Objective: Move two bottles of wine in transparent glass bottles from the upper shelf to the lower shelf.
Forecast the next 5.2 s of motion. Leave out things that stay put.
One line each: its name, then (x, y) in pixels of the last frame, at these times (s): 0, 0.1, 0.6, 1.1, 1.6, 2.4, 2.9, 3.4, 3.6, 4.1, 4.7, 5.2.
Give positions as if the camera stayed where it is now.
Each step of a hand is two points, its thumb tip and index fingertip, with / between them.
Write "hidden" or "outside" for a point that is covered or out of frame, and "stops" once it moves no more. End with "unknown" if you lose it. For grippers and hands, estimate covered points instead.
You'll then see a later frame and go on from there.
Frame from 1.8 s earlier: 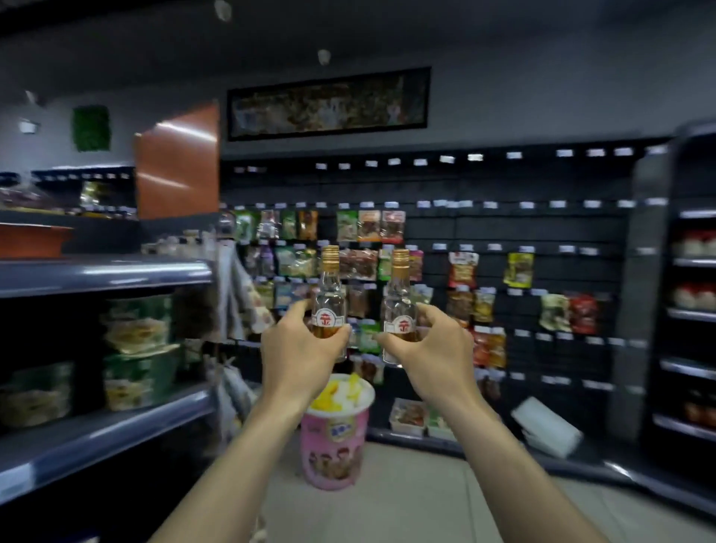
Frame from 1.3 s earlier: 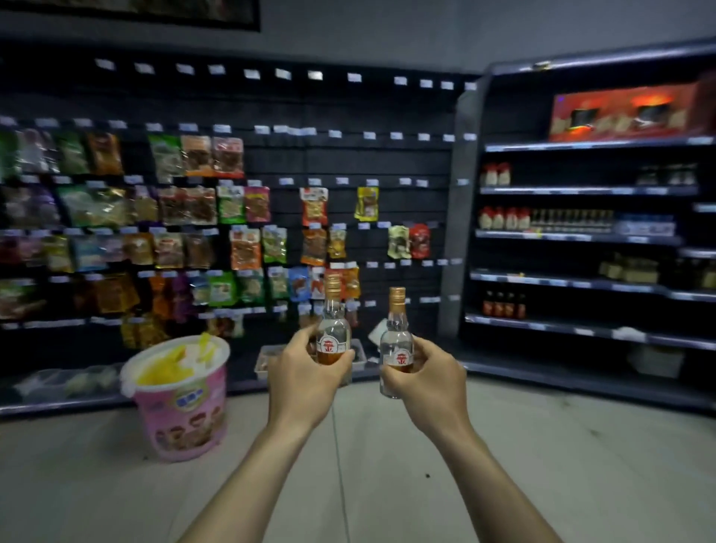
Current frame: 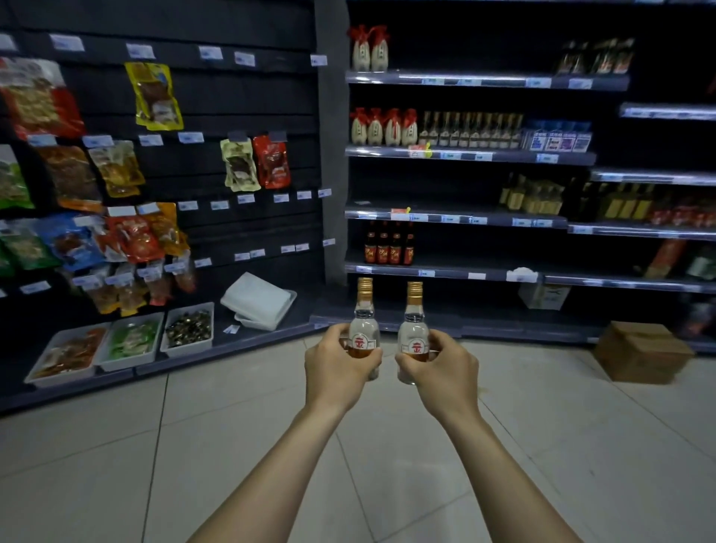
small clear gold-capped bottle: (364, 327) (378, 309) (403, 219) (421, 177) (431, 142) (428, 128) (427, 131) (426, 131) (425, 131) (423, 132) (423, 132) hidden
small clear gold-capped bottle: (414, 333) (422, 311) (426, 217) (444, 176) (452, 151) (442, 128) (439, 132) (436, 131) (435, 131) (434, 131) (436, 129) hidden
left hand: (384, 350)/(358, 328) (395, 328)/(373, 310) (413, 234)/(400, 224) (429, 186)/(419, 179) (438, 149)/(428, 144) (434, 133)/(422, 126) (432, 136)/(423, 133) (430, 138)/(417, 131) (429, 139)/(417, 130) (421, 152)/(416, 148) (417, 188)/(415, 181) (394, 252)/(381, 250)
right hand: (394, 357)/(415, 337) (404, 333)/(420, 317) (417, 237)/(426, 224) (436, 190)/(443, 182) (445, 162)/(451, 156) (434, 137)/(444, 131) (434, 143)/(441, 134) (431, 142)/(439, 133) (430, 142)/(437, 133) (429, 142)/(436, 132) (431, 168)/(431, 163) (398, 241)/(394, 241)

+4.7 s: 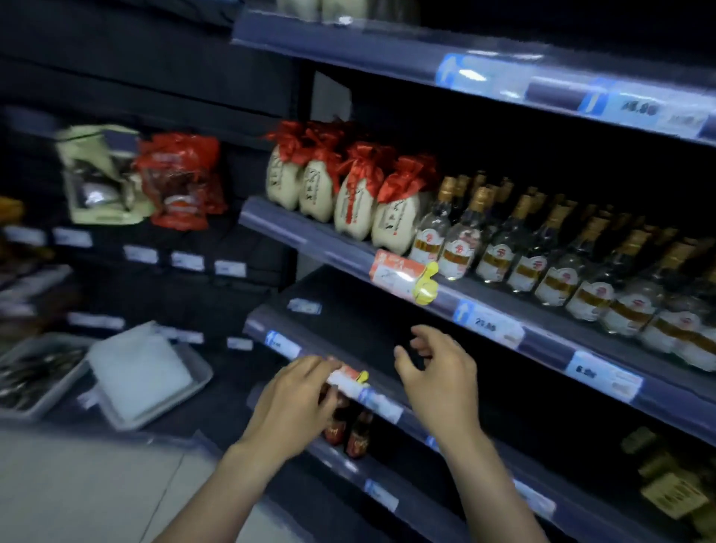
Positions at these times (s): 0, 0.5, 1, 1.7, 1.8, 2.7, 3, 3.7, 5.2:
left hand: (331, 393)/(338, 368) outside unknown
right hand: (398, 350)/(411, 330) outside unknown

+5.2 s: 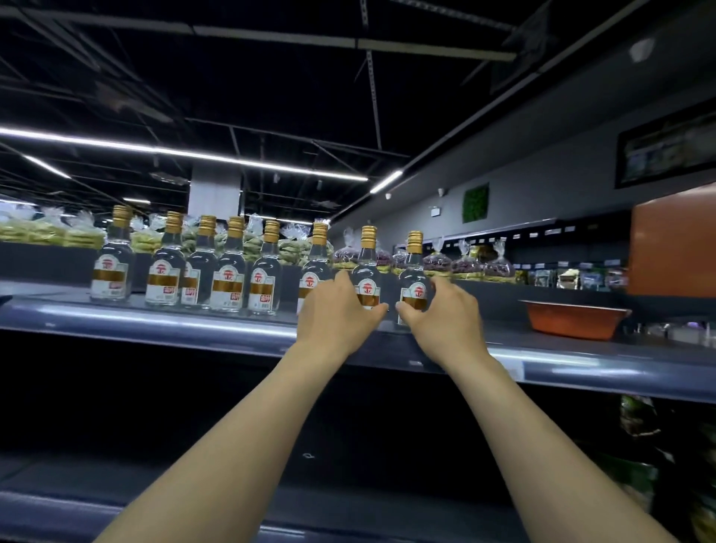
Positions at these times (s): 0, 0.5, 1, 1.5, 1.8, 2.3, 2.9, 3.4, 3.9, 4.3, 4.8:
small clear gold-capped bottle: (366, 278) (367, 278) (467, 261) outside hidden hidden hidden hidden hidden hidden hidden
small clear gold-capped bottle: (413, 283) (414, 283) (529, 268) outside hidden hidden hidden hidden hidden hidden hidden
left hand: (386, 300)/(344, 283) (385, 298)/(351, 296) (491, 288)/(462, 276) outside unknown
right hand: (399, 301)/(425, 291) (395, 299)/(420, 306) (502, 296)/(524, 295) outside unknown

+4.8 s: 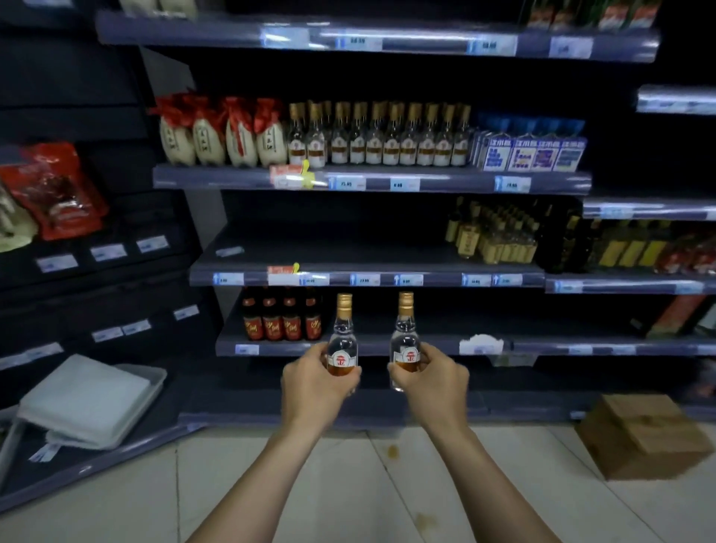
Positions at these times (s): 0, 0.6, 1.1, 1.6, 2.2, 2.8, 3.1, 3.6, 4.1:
small clear gold-capped bottle: (342, 344) (386, 200) (352, 129) (345, 139) (342, 142) (335, 140) stops
small clear gold-capped bottle: (405, 343) (420, 207) (386, 127) (365, 136) (362, 139) (353, 139) stops
left hand: (363, 370)/(343, 352) (397, 220)/(388, 209) (365, 140)/(344, 130) (354, 151)/(338, 138) (340, 167)/(325, 160) (337, 167)/(326, 163) (337, 167)/(326, 161) (352, 183)/(345, 175) (367, 334)/(351, 324)
right hand: (389, 367)/(401, 366) (409, 229)/(417, 226) (374, 146)/(384, 140) (355, 152)/(363, 145) (358, 163)/(364, 147) (348, 163)/(355, 146) (348, 163)/(354, 149) (375, 174)/(376, 166) (389, 314)/(379, 304)

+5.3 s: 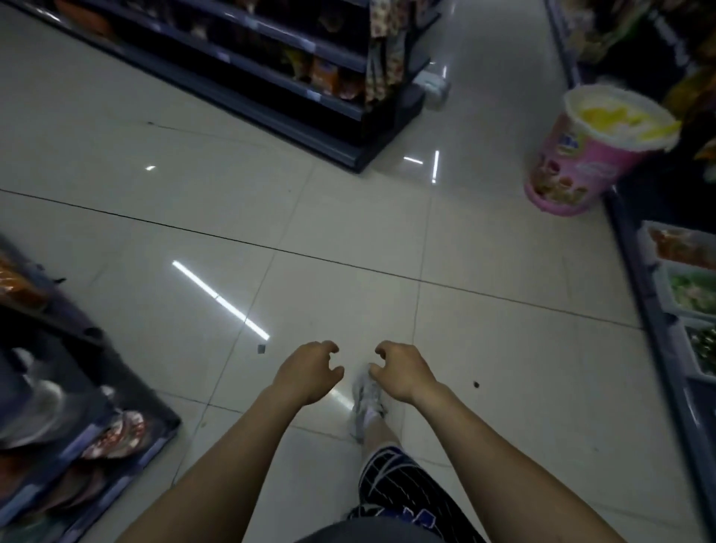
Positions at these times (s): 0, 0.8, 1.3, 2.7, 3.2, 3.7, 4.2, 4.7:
left hand: (344, 368)/(335, 347) (230, 154)/(221, 150) (175, 46)/(171, 45) outside outside outside outside outside
right hand: (371, 367)/(380, 349) (255, 148)/(262, 147) (203, 43)/(213, 46) outside outside outside outside outside

